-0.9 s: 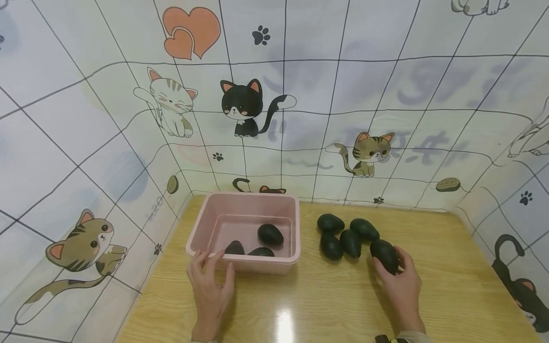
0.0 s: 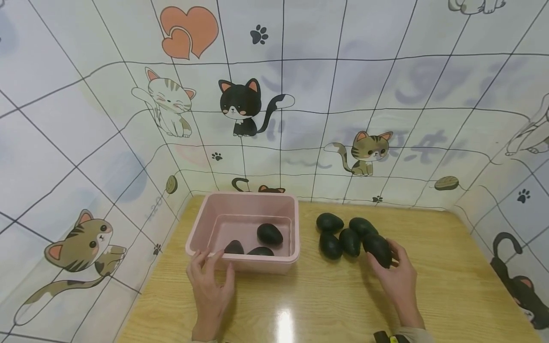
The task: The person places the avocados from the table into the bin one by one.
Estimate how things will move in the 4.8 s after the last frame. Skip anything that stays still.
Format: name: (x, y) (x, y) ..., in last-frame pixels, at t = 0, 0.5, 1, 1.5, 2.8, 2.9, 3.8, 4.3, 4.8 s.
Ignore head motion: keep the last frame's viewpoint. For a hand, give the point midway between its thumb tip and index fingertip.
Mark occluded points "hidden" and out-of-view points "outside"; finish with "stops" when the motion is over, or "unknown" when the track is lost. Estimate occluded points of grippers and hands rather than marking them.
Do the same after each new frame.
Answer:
dark green avocado: (377, 250) (376, 249) (376, 248) (375, 247) (355, 243) (351, 243) (336, 239) (324, 239) (315, 239)
right hand: (381, 247) (379, 246) (380, 245) (377, 244) (358, 242) (354, 241) (338, 239) (327, 237) (317, 237)

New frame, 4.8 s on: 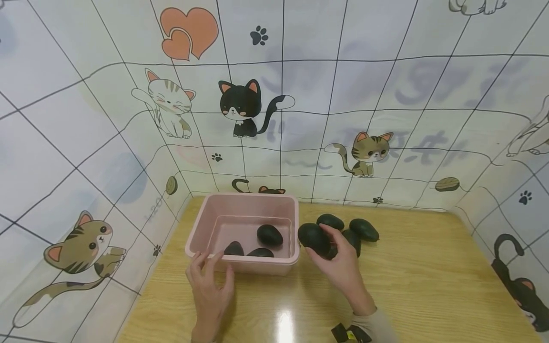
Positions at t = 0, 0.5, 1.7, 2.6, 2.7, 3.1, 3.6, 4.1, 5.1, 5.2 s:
dark green avocado: (316, 240) (306, 237) (283, 236) (273, 241) stops
right hand: (317, 238) (308, 237) (282, 234) (286, 233) (288, 233) (297, 232) (303, 234) (312, 237) (327, 242) (328, 243)

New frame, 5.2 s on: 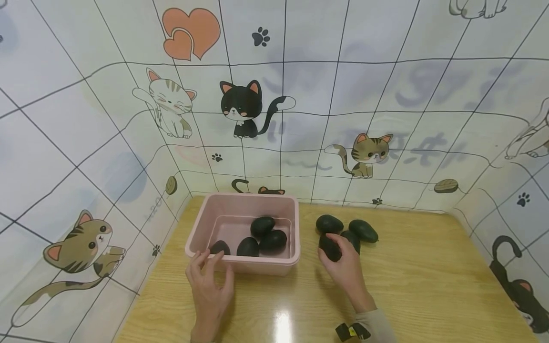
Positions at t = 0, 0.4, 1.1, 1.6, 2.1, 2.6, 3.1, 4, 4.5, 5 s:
dark green avocado: (329, 247) (330, 246) (331, 247) (330, 249) (330, 249) (330, 250) (332, 247) (332, 240) (332, 238) (330, 235)

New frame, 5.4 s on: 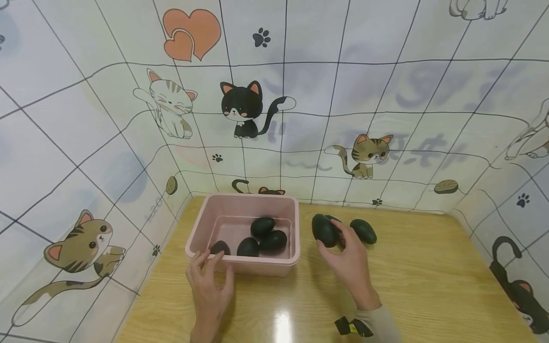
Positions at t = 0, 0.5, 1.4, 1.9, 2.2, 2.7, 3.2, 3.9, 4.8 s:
dark green avocado: (325, 231) (316, 231) (295, 232) (287, 234) (285, 234) (266, 254) stops
right hand: (328, 232) (320, 233) (299, 234) (289, 236) (286, 236) (286, 239) (292, 237) (301, 238) (317, 242)

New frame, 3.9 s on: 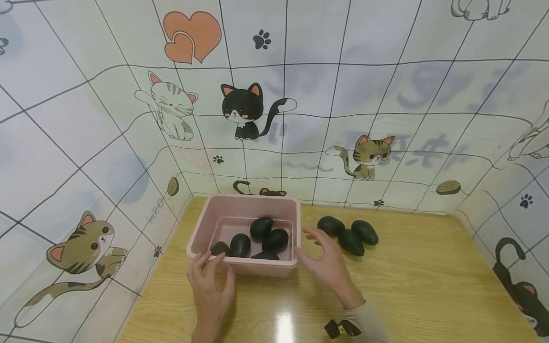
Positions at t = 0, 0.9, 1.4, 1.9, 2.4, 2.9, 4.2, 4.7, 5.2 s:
right hand: (302, 240) (317, 243) (324, 244) (330, 245) (336, 245) (343, 245) (358, 243) stops

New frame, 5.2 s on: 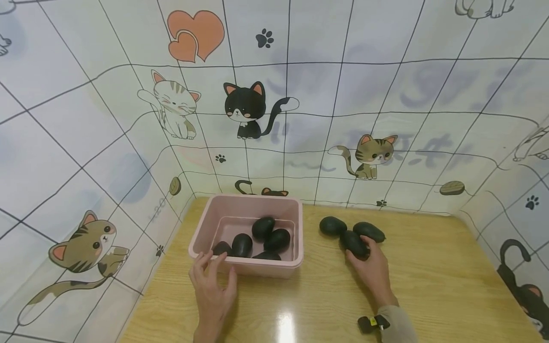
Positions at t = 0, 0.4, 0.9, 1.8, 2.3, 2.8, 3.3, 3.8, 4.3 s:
dark green avocado: (354, 244) (354, 245) (353, 245) (351, 241) (350, 239) (346, 238) (339, 237) (336, 236) (333, 236)
right hand: (359, 244) (359, 245) (358, 245) (357, 242) (354, 241) (349, 240) (344, 239) (340, 239) (337, 238)

